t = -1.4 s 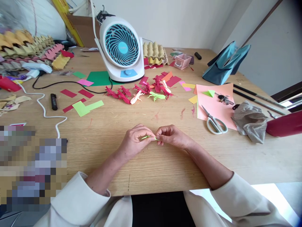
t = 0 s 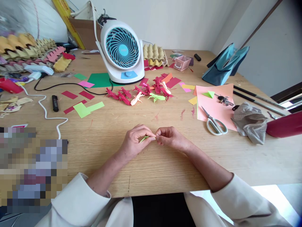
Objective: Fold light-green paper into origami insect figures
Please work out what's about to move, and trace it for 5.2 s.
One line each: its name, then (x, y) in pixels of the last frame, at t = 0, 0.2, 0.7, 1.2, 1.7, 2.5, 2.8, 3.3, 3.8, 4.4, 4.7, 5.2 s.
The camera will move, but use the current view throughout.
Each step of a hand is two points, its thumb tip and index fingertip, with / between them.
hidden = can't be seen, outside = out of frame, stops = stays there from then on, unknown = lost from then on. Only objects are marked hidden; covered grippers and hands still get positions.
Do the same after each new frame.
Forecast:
left hand: (155, 137)/(155, 139) (155, 138)/(156, 138) (155, 137)/(153, 139) (153, 136)/(152, 139) (153, 135)/(152, 137) (153, 134)/(151, 139) (151, 131)/(150, 134) (151, 130)/(151, 131) (151, 130)/(149, 135) (153, 132)/(151, 136) (152, 132)/(148, 137) (141, 124)/(149, 124)
right hand: (154, 138)/(157, 141) (154, 138)/(157, 141) (155, 137)/(158, 141) (156, 134)/(159, 138) (158, 135)/(156, 136) (159, 135)/(155, 137) (153, 138)/(152, 135) (150, 138)/(153, 140) (148, 140)/(149, 140) (151, 141)/(151, 142) (151, 142)/(151, 143) (151, 137)/(153, 141)

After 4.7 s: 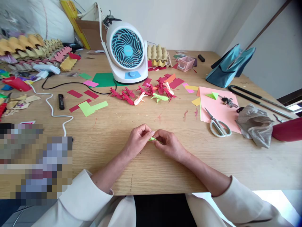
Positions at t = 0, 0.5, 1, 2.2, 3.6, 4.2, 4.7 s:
light-green origami insect: (152, 139) (153, 135) (157, 137) (155, 133) (153, 133) (154, 132) (154, 131)
left hand: (155, 132)/(151, 137) (145, 124)/(152, 123) (155, 136)/(154, 136) (157, 135)/(157, 135) (154, 134)/(155, 132) stops
right hand: (154, 142)/(154, 142) (155, 137)/(156, 141) (158, 134)/(155, 141) (154, 138)/(156, 140) (154, 136)/(157, 137) (154, 136)/(156, 137) (154, 137)/(154, 143)

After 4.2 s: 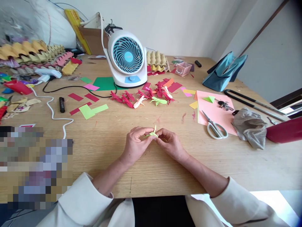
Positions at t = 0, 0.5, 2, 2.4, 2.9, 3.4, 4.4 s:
light-green origami insect: (153, 134) (154, 134) (154, 141) stops
left hand: (155, 135)/(155, 132) (154, 135)/(155, 134) (156, 139)/(156, 134) (157, 140)/(154, 138) stops
right hand: (153, 138)/(155, 139) (153, 139)/(153, 145) (159, 134)/(156, 129) (158, 135)/(158, 133) (156, 136)/(158, 135) (158, 133)/(158, 134) (158, 136)/(157, 137)

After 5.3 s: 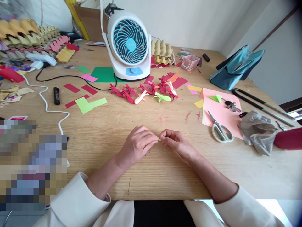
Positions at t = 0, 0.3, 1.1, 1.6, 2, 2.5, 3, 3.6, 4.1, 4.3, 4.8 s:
light-green origami insect: (158, 140) (152, 143) (151, 142) (152, 140) (152, 138) (153, 139) (153, 138) (149, 141) stops

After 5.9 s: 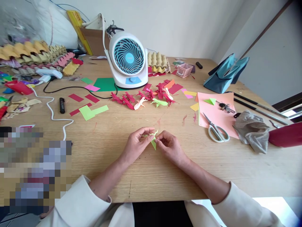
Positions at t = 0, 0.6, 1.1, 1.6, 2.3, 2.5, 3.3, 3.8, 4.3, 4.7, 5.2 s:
left hand: (154, 135)/(155, 130) (155, 138)/(153, 138) (153, 137)/(154, 126) (155, 136)/(153, 135) (156, 137)/(152, 140) (156, 137)/(151, 139) (156, 138)/(152, 140) (157, 138)/(153, 140) (158, 141)/(154, 140) (157, 142)/(155, 141) (150, 142)/(153, 141)

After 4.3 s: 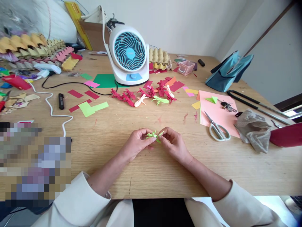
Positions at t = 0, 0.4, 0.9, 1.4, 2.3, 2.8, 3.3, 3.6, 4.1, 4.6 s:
left hand: (159, 138)/(155, 138) (157, 140)/(156, 139) (150, 139)/(154, 139) (151, 138)/(152, 140) (157, 138)/(155, 138) stops
right hand: (157, 137)/(160, 139) (157, 136)/(161, 136) (156, 138)/(158, 138) (154, 138)/(158, 141) (156, 138)/(159, 140) (154, 139)/(157, 140) (152, 142)/(156, 143) (152, 142)/(157, 143) (151, 144)/(156, 145) (151, 144)/(156, 145)

